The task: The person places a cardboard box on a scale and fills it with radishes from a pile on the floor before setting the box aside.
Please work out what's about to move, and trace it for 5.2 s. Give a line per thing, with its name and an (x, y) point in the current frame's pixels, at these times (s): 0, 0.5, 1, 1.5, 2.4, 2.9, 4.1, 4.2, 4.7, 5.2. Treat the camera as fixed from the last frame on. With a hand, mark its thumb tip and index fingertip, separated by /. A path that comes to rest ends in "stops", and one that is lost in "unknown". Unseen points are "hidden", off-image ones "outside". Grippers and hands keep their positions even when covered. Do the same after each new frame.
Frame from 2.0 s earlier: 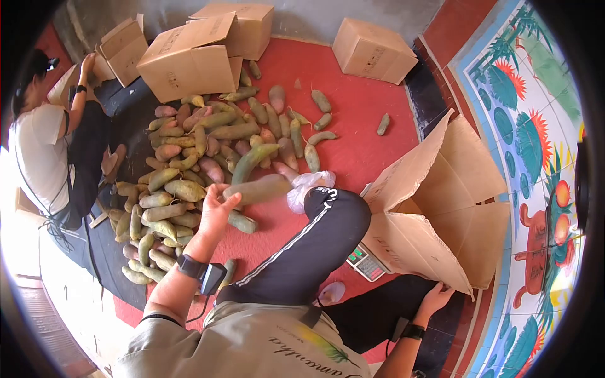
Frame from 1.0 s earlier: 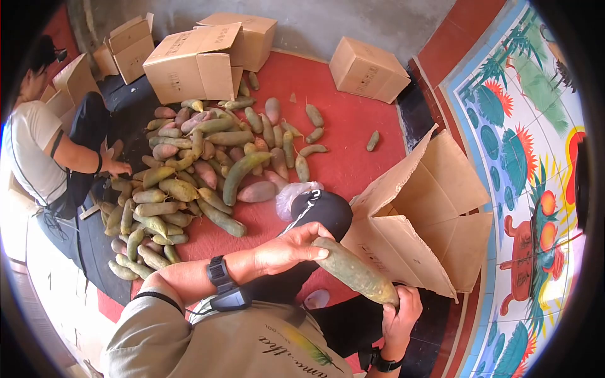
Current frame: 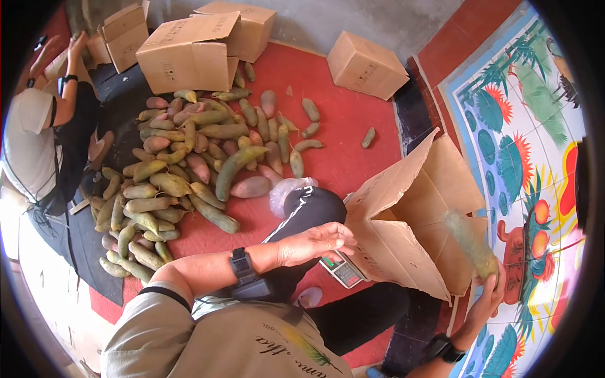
long pale green radish: (471, 244) (441, 249) (428, 261) hidden hidden hidden hidden hidden hidden hidden
green radish with a yellow end and thin root: hidden hidden hidden hidden hidden hidden hidden hidden (218, 260) (261, 196)
left hand: (343, 241)/(353, 238) (344, 248)/(355, 245) (346, 251)/(357, 249) (347, 251)/(356, 250) (350, 256)/(357, 255) (340, 247)/(351, 245) (219, 276)/(222, 267) (217, 274)/(218, 265) (216, 261)/(214, 248) (230, 198)/(240, 192)
right hand: (497, 272)/(497, 260) (455, 244)/(456, 242) (437, 257)/(435, 256) (426, 269)/(418, 266) (429, 262)/(423, 262) (425, 286)/(429, 269) (417, 287)/(427, 275) (417, 287)/(426, 275) (416, 284)/(427, 274) (409, 283)/(428, 271)

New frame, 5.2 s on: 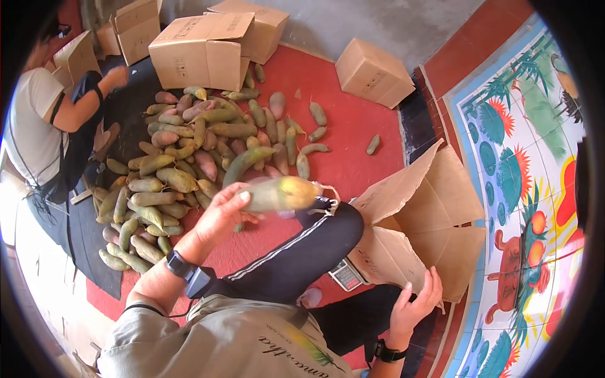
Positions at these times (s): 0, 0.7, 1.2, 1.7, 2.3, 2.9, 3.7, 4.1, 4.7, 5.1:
green radish with a yellow end and thin root: (277, 195) (366, 271) (454, 260) (433, 265) hidden hidden hidden hidden hidden hidden
left hand: (248, 195)/(255, 190) (349, 262)/(356, 254) (373, 251)/(383, 243) (376, 247)/(375, 220) (377, 257)/(379, 224) (373, 258)/(379, 228) (375, 259)/(381, 246) (393, 329)/(402, 323) (399, 339)/(399, 341) (384, 310)/(382, 312)
right hand: (413, 284)/(431, 272) (401, 287)/(402, 288) (494, 275)/(481, 280) (444, 263)/(440, 271) (435, 268)/(434, 273) (422, 289)/(420, 292) (519, 298)/(517, 293) (529, 258)/(525, 257) (522, 238)/(518, 235) (513, 243)/(504, 237)

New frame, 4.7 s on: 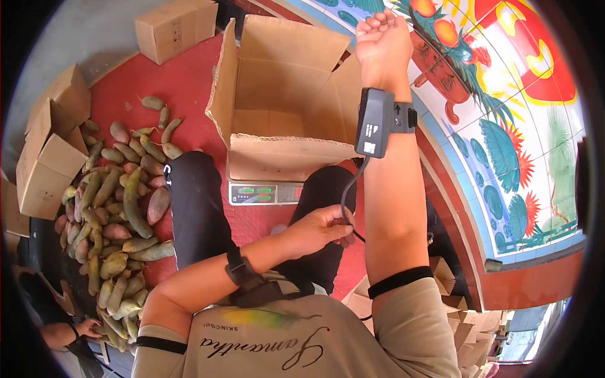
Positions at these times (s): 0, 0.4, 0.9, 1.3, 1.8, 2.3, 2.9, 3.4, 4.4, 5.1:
long brownish-green radish: (115, 296) (115, 296) (115, 296) (115, 296) (115, 296) (124, 289) (122, 167) (268, 108) hidden hidden
left hand: (350, 226)/(354, 227) (305, 212)/(307, 215) (235, 206)/(243, 201) (139, 221)/(140, 219) (116, 310)/(103, 303) (134, 303)/(122, 304) (122, 201)/(118, 191) (267, 124)/(254, 98) (147, 254)/(143, 251) (118, 283)/(109, 281)
right hand: (397, 18)/(386, 17) (380, 26)/(362, 30) (335, 100)/(329, 101) (290, 148)/(287, 142) (301, 165)/(301, 164) (298, 164)/(298, 163) (305, 163)/(305, 163) (311, 162)/(311, 162) (313, 161)/(314, 158) (305, 162)/(306, 160)

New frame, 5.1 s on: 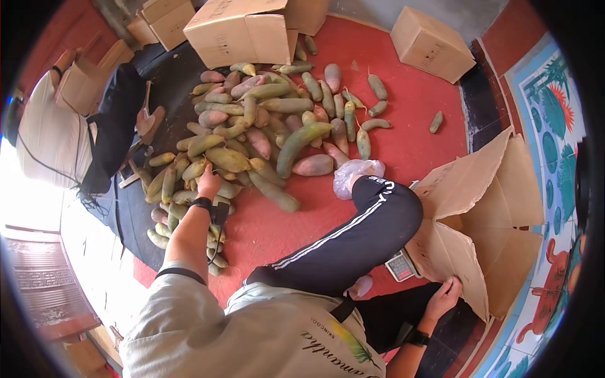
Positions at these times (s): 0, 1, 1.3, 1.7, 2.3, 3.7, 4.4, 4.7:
short green radish with a yellow end: (196, 170) (215, 175) (245, 192) (314, 195) (567, 214) hidden hidden hidden
left hand: (217, 175)/(210, 164) (226, 204)/(225, 204) (249, 191)/(252, 194) (303, 174)/(305, 182) unknown

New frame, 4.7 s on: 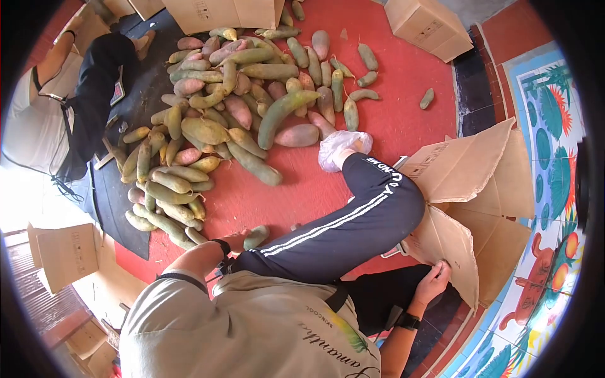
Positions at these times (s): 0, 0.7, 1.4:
left hand: (247, 244)/(250, 234) (240, 255)/(235, 254) (233, 244)/(228, 247)

